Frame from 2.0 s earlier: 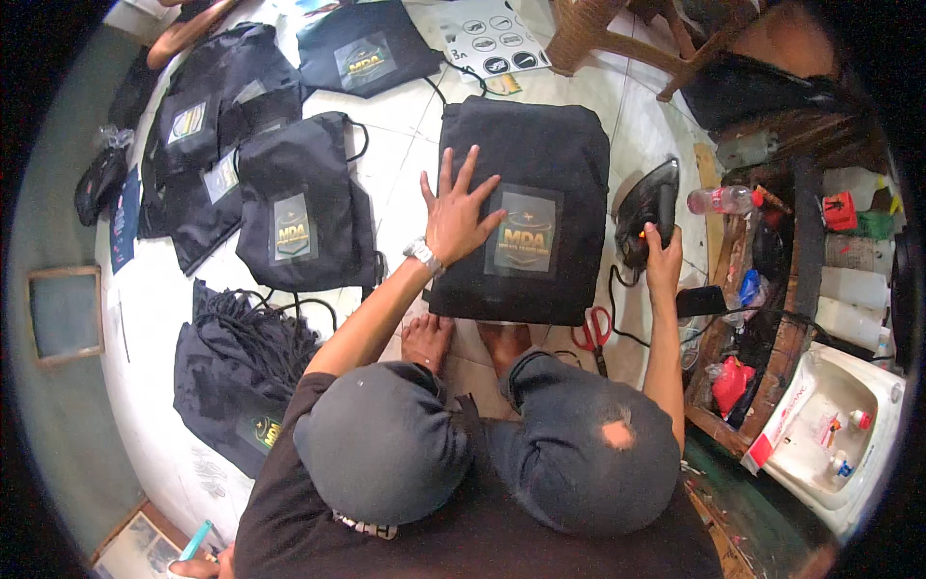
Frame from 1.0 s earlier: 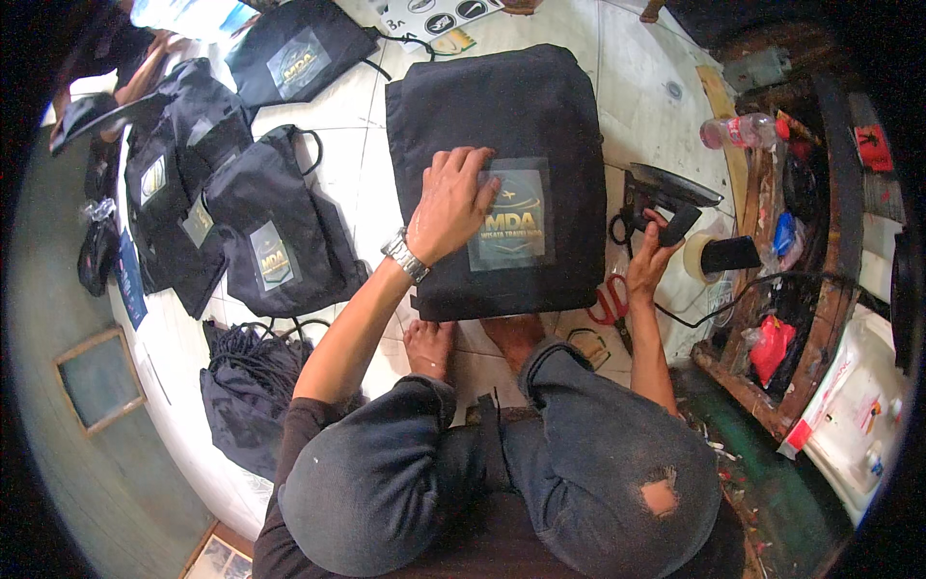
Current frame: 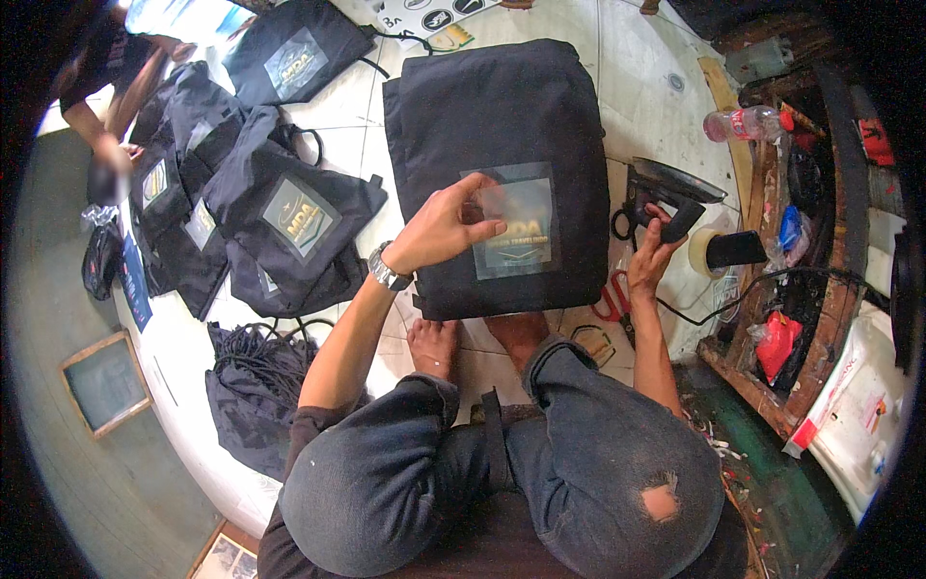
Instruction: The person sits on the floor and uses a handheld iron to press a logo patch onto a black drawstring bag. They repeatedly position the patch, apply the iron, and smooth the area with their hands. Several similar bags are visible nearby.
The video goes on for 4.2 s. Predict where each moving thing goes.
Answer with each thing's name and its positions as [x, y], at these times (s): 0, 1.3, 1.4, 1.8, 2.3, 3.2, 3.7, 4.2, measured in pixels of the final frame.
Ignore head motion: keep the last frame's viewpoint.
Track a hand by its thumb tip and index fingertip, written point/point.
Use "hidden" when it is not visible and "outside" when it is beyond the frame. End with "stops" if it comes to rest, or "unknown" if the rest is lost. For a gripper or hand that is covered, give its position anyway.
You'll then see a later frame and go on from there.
black clothes iron: [670, 197] [671, 196] [670, 196] [669, 196] [669, 196] [674, 184] [537, 222] [530, 223]
clear transfer film sheet: [512, 227] [510, 232] [511, 229] [507, 215] [509, 204] [477, 210] stops
left hand: [504, 224]/[498, 198] [500, 257]/[498, 205] [502, 252]/[494, 200] [510, 254]/[504, 197] [513, 246]/[486, 179] [496, 237]/[474, 178] [498, 245]/[477, 189] [496, 241]/[482, 188]
right hand: [654, 218]/[665, 213] [655, 217]/[673, 213] [654, 217]/[673, 213] [653, 218]/[664, 212] [653, 219]/[667, 213] [679, 197]/[679, 197] [545, 201]/[563, 214] [527, 201]/[558, 206]

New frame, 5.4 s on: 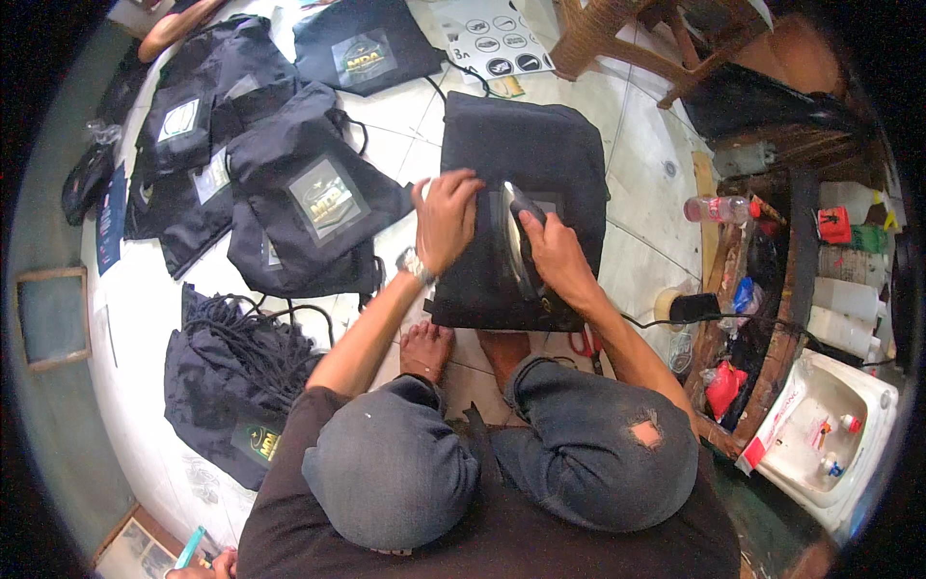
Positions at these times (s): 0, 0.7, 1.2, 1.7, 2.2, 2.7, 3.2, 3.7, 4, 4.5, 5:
black clothes iron: [525, 243] [517, 251] [602, 294] [648, 227] [645, 234] stops
black drawstring bag with logo: [521, 210] [521, 210] [521, 210] [521, 210] [521, 210] [521, 210] [521, 210] [521, 210] [521, 210] [533, 263] [104, 213]
clear transfer film sheet: [544, 217] [544, 217] [544, 217] [544, 217] [544, 217] [523, 267] [514, 267] [535, 315] [623, 340] hidden hidden
left hand: [482, 201]/[484, 182] [534, 207]/[544, 169] [544, 184]/[541, 157] [457, 253]/[453, 213] [482, 251]/[481, 238] [491, 267]/[495, 255] [472, 257]/[485, 240] [482, 267]/[493, 245] [500, 298]/[509, 244] [463, 237]/[457, 240] [45, 331]/[30, 310]
right hand: [525, 214]/[538, 232] [514, 254]/[533, 270] [612, 292]/[621, 292] [633, 240]/[645, 237] [576, 251]/[577, 243] [521, 268]/[517, 253] [521, 277]/[518, 264] [560, 342]/[551, 329] [626, 315]/[629, 305] [617, 272]/[625, 268] [169, 119]/[128, 109]

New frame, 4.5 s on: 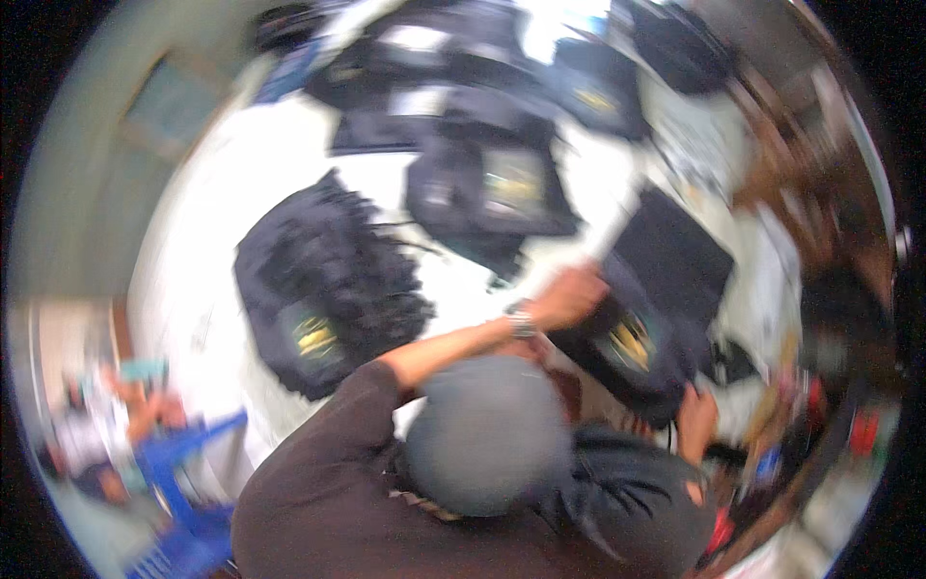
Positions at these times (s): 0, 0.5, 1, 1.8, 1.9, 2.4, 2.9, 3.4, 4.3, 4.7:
black clothes iron: [728, 359] [728, 359] [728, 359] [728, 359] [728, 359] [676, 370] [622, 371] [636, 391] [634, 318] [635, 340]
black drawstring bag with logo: [637, 336] [355, 44] [306, 278] stops
left hand: [601, 282]/[593, 282] [219, 72]/[219, 45] [252, 344]/[237, 332] [602, 327]/[627, 298] [600, 327]/[626, 298] [601, 316]/[625, 294] [609, 317]/[631, 295] [612, 324]/[631, 294] [605, 309]/[622, 288] [607, 307]/[620, 286]
right hand: [690, 382]/[695, 384] [519, 30]/outside [389, 320]/[386, 308] [700, 386]/[709, 397] [701, 383]/[708, 392] [682, 375]/[682, 383] [621, 376]/[635, 389] [639, 387]/[648, 402] [650, 295]/[651, 321] [650, 315]/[652, 340]

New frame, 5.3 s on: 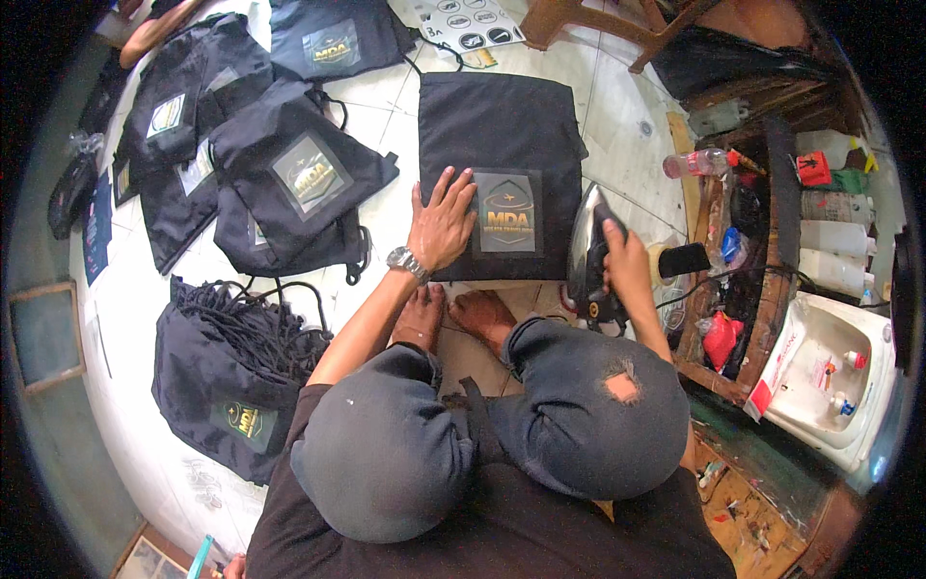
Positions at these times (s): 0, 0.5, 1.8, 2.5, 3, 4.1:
black clothes iron: [596, 249] [500, 210] [654, 197] [629, 184] stops
left hand: [469, 213]/[471, 184] [459, 146]/[470, 129] [457, 141]/[431, 122] [486, 190]/[475, 174] [501, 196]/[490, 184] [477, 215]/[482, 177]
right hand: [602, 221]/[604, 245] [495, 184]/[515, 195] [652, 205]/[655, 200] [616, 199]/[623, 198] [615, 198]/[623, 201] [616, 207]/[635, 213]

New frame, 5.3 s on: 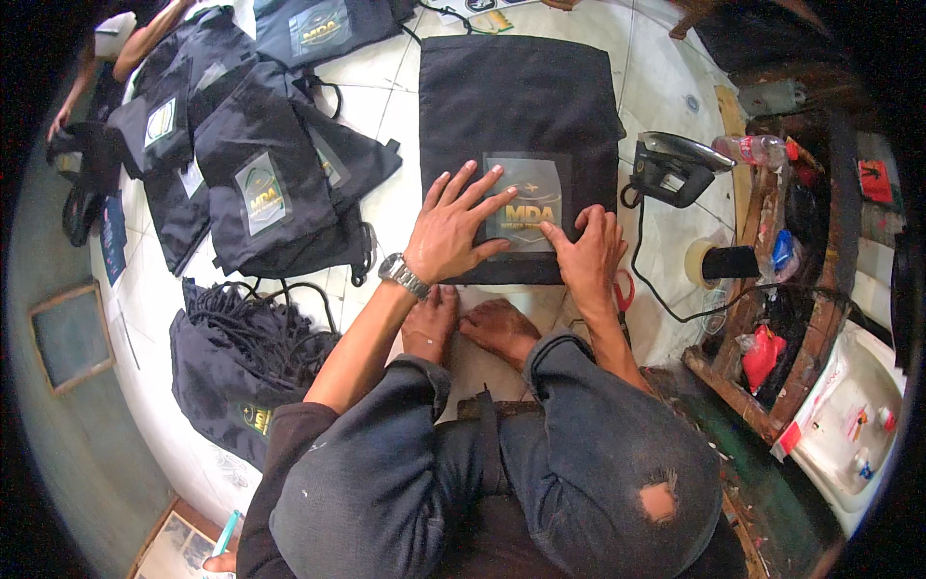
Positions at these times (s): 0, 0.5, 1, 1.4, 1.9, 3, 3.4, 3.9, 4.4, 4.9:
clear transfer film sheet: [522, 203] [527, 207] [527, 207] [527, 206] [524, 205] [517, 207] [519, 198] [517, 201] [536, 213] [543, 213]
left hand: [505, 244]/[515, 189] [502, 248]/[515, 186] [503, 244]/[510, 180] [503, 241]/[508, 179] [504, 242]/[507, 178] [507, 242]/[503, 172] unknown
right hand: [550, 226]/[580, 224] [564, 170]/[564, 180] [568, 158]/[560, 183] [562, 182]/[565, 231] [552, 186]/[554, 227] [553, 184]/[550, 230] [556, 184]/[542, 224] [543, 206]/[548, 211] [593, 199]/[569, 184] [628, 220]/[631, 211]

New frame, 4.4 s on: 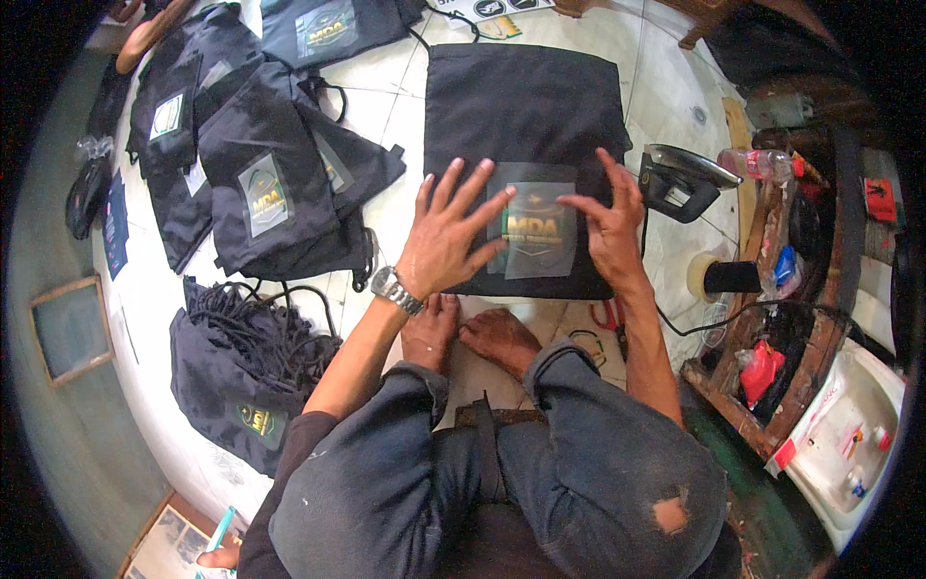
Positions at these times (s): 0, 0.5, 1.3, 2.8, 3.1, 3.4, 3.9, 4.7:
black clothes iron: [683, 181] [683, 181] [683, 181] [616, 192] [525, 219] [518, 226] [575, 203] [545, 225]
clear transfer film sheet: [540, 229] [557, 229] [542, 215] [506, 212] stops
left hand: [498, 236]/[507, 188] [514, 260]/[518, 199] [530, 260]/[519, 195] [478, 221]/[461, 171] [467, 222]/[440, 195] [499, 261]/[436, 196] [501, 260]/[428, 192] [503, 237]/[421, 180]
right hand: [597, 211]/[573, 195] [631, 233]/[635, 224] [574, 241]/[575, 228] [624, 186]/[623, 199] [515, 213]/[525, 207] [508, 199]/[533, 212] [567, 181]/[588, 197] [541, 196]/[568, 208]

